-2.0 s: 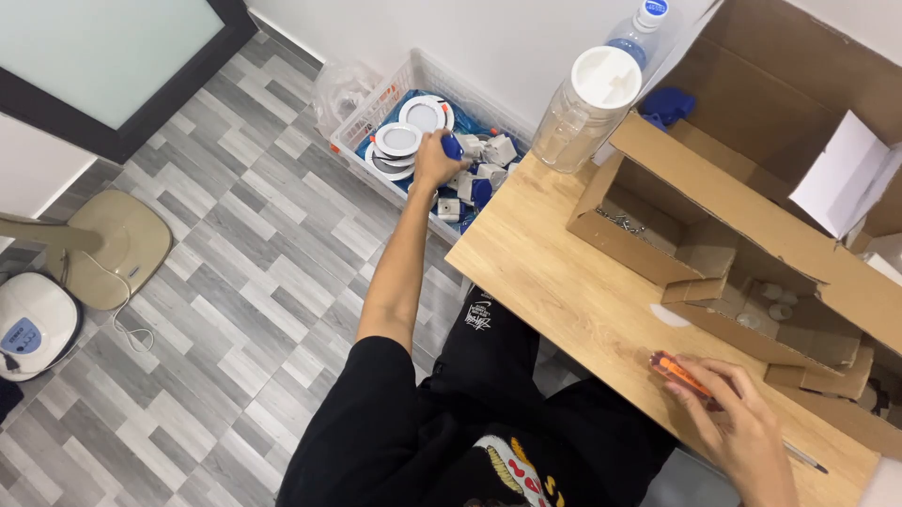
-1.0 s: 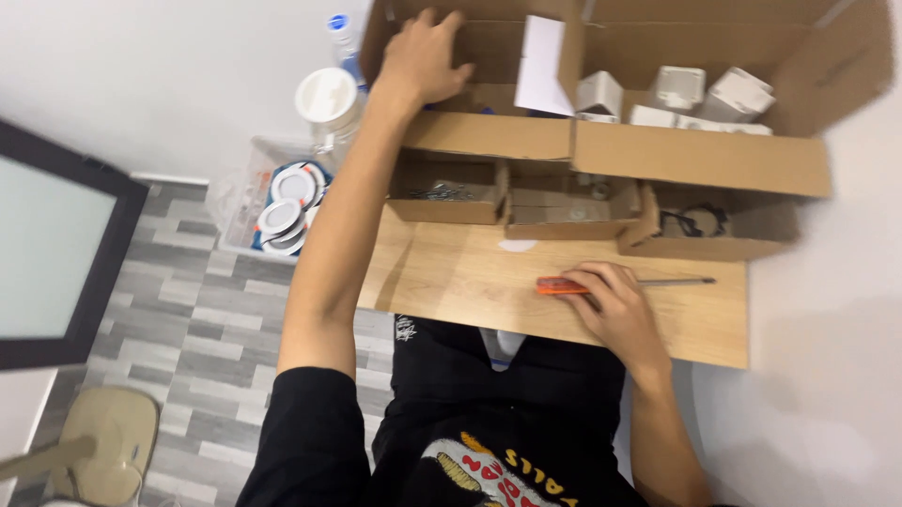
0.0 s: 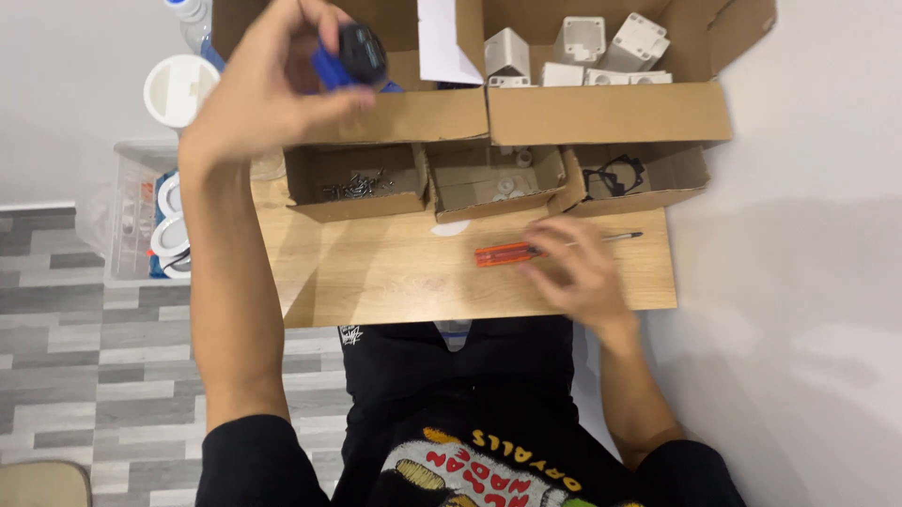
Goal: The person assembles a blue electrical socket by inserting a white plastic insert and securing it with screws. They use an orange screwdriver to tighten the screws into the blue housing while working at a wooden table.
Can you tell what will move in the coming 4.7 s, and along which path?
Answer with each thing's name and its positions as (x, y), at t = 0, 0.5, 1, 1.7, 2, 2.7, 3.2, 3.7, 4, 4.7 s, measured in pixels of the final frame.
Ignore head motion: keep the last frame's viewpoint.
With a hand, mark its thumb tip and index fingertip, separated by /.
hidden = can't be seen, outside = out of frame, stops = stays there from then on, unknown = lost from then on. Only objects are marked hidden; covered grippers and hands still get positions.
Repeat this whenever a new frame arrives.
blue socket with black core: (352, 59) (447, 298) (469, 304) (465, 295) (464, 293) (460, 290) stops
black rubber gasket: (609, 179) (610, 181) (601, 163) (615, 176) (601, 219) (472, 289) (466, 290) (465, 283) stops
left hand: (370, 103)/(331, 46) (477, 337)/(462, 278) (497, 337)/(482, 284) (499, 329)/(472, 274) (481, 324)/(451, 265) (439, 294)/(441, 275) (445, 295)/(452, 297) (447, 284)/(452, 284) stops
right hand: (520, 262)/(527, 238) (615, 183)/(612, 163) (607, 178)/(625, 192) (618, 177)/(624, 176) (626, 213)/(626, 217) (499, 283)/(497, 272) (486, 293)/(487, 272) (484, 290)/(480, 285) stops

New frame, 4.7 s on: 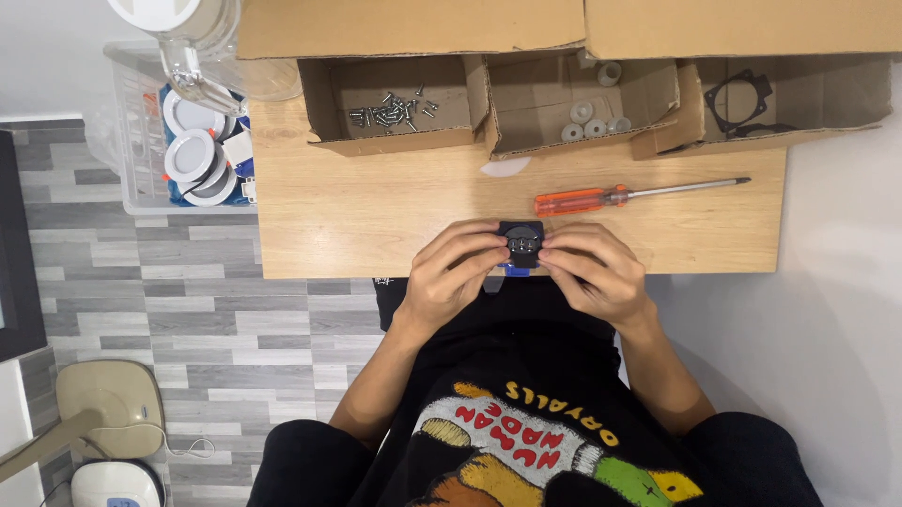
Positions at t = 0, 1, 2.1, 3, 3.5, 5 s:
blue socket with black core: (521, 246) (523, 246) (519, 254) (522, 261) (510, 268) (507, 269)
black rubber gasket: (521, 244) (523, 245) (519, 254) (522, 261) (510, 268) (507, 269)
left hand: (505, 248)/(514, 252) (511, 255)/(514, 259) (493, 261)/(508, 274) (527, 292)/(513, 244) (525, 290)/(500, 248) (521, 287)/(485, 246)

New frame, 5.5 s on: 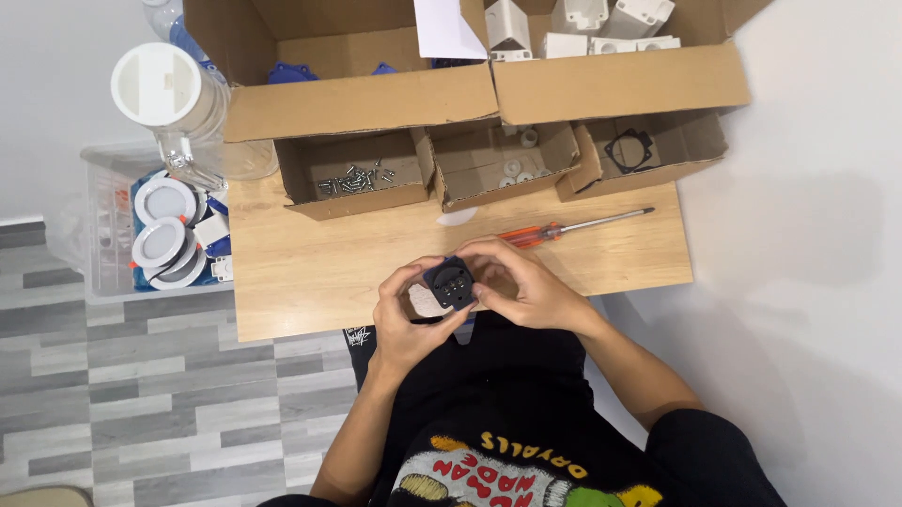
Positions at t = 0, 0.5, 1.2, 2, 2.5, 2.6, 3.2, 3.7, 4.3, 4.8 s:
blue socket with black core: (450, 283) (447, 273) (445, 269) (396, 285) (456, 309) (470, 310) (488, 305) stops
black rubber gasket: (450, 283) (449, 274) (444, 271) (395, 290) hidden hidden hidden hidden hidden hidden
white socket housing: (579, 14) (579, 14) (574, 7) (519, 279) (497, 305) (501, 304) (486, 318) stops
left hand: (476, 300)/(421, 266) (462, 296)/(428, 252) (463, 302)/(426, 271) (378, 300)/(383, 259) (475, 338)/(443, 287) (492, 342)/(460, 292) (508, 333)/(486, 289) (494, 324)/(494, 290) stops
right hand: (476, 289)/(458, 253) (570, 47)/(566, 32) (558, 17)/(580, 13) (530, 303)/(550, 272) (491, 328)/(504, 288) (490, 327)/(503, 283) (487, 330)/(503, 276) (485, 330)/(501, 279) (487, 330)/(503, 306) (492, 335)/(508, 306)

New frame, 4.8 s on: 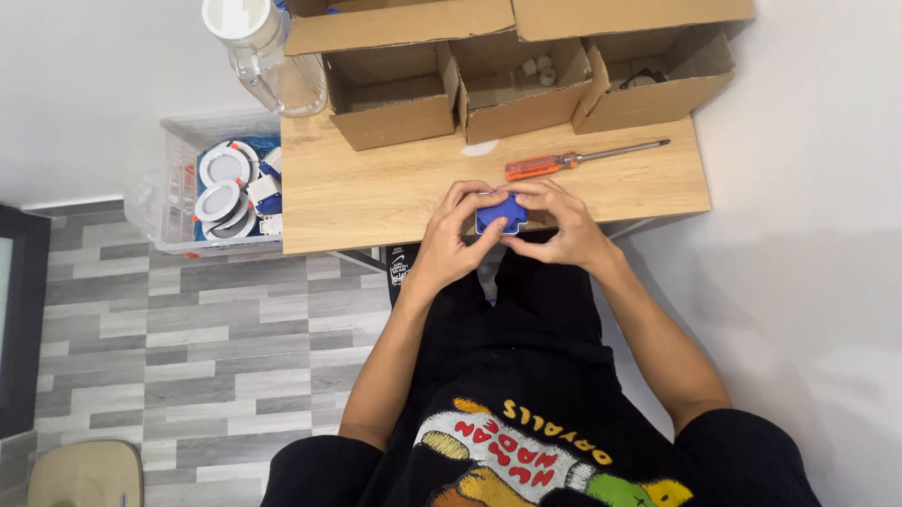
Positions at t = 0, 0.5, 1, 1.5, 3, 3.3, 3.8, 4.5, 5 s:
blue socket with black core: (500, 215) (500, 215) (498, 204) (490, 191) (490, 191) (490, 191) (505, 189) (488, 37) outside
white socket housing: (499, 227) (499, 225) (492, 212) (488, 193) (488, 193) (488, 193) (488, 147) (487, 42) outside
left hand: (504, 222)/(507, 195) (506, 222)/(510, 195) (507, 213)/(511, 183) (597, 314)/(615, 306) (523, 359)/(546, 370) (529, 356)/(556, 361) (528, 210)/(525, 169) (505, 68)/outside outside
right hand: (501, 236)/(516, 202) (509, 240)/(518, 204) (545, 121)/(554, 92) (480, 60)/(483, 67) (520, 109)/(505, 108) (493, 84)/(480, 97) outside outside outside

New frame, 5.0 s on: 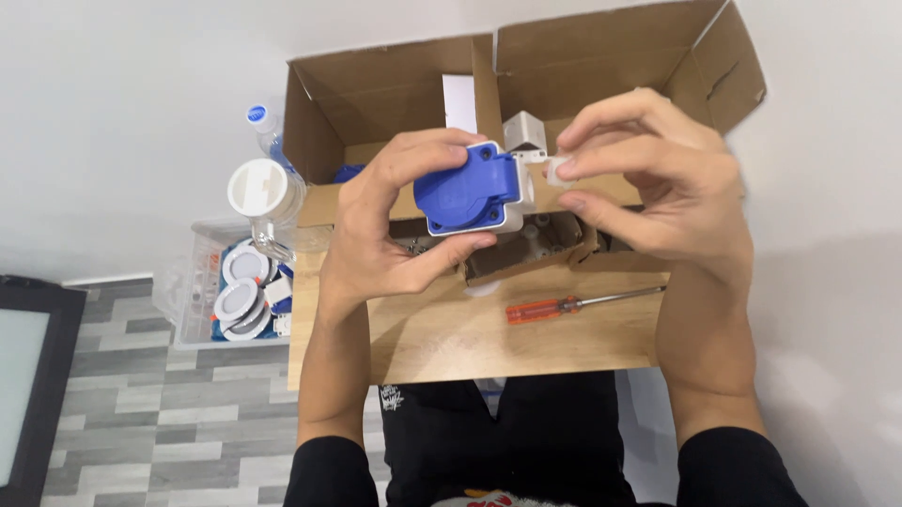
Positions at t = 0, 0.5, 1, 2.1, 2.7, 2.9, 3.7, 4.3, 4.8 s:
orange screwdriver: (576, 303) (576, 303) (576, 303) (576, 303) (576, 303) (576, 303) (575, 308) (636, 367) (587, 304)
blue socket with black core: (465, 190) (466, 178) (470, 181) (509, 217) (543, 240) (525, 304) (492, 350) stops
white socket housing: (510, 204) (511, 189) (510, 196) (537, 177) (537, 195) (522, 291) (475, 358) (488, 351) (488, 351)
small white plastic insert: (558, 170) (537, 171) (534, 177) hidden hidden hidden hidden hidden hidden
left hand: (496, 237)/(462, 157) (494, 225)/(458, 145) (498, 230)/(462, 147) (522, 253)/(502, 196) (538, 256)/(553, 234) (530, 343)/(528, 288) (502, 372)/(495, 331) outside outside
right hand: (558, 189)/(564, 168) (542, 189)/(550, 165) (536, 192)/(543, 167) (573, 177)/(556, 192) (564, 162)/(579, 205) (565, 270)/(558, 263) (561, 322)/(552, 295) (651, 370)/(743, 391) (627, 308)/(649, 304)

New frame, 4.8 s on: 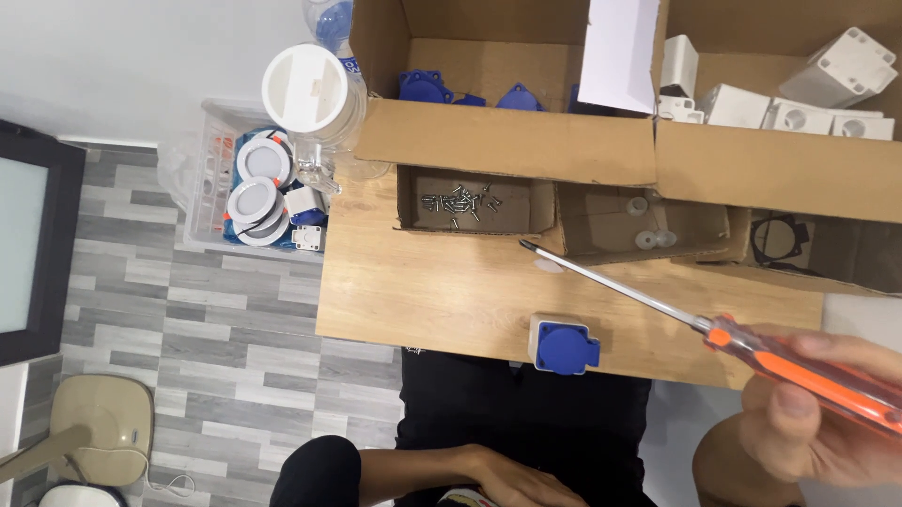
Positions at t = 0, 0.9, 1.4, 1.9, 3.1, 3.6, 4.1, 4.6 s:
orange screwdriver: (716, 332) (557, 227) (696, 321) (742, 431) (703, 433) (705, 441) stops
small metal screw: hidden (486, 186) (516, 227) (546, 377) (528, 393) (528, 394) (532, 392) (535, 390)
left hand: outside outside outside (552, 427)/(561, 413) (524, 398)/(521, 391) (526, 396)/(524, 393) stops
right hand: (804, 375)/(860, 393) (594, 265)/(616, 258) (768, 357)/(846, 366) (824, 454)/(868, 439) (785, 456)/(828, 443) (778, 462)/(828, 453) (783, 464)/(835, 456) (784, 464)/(842, 456)

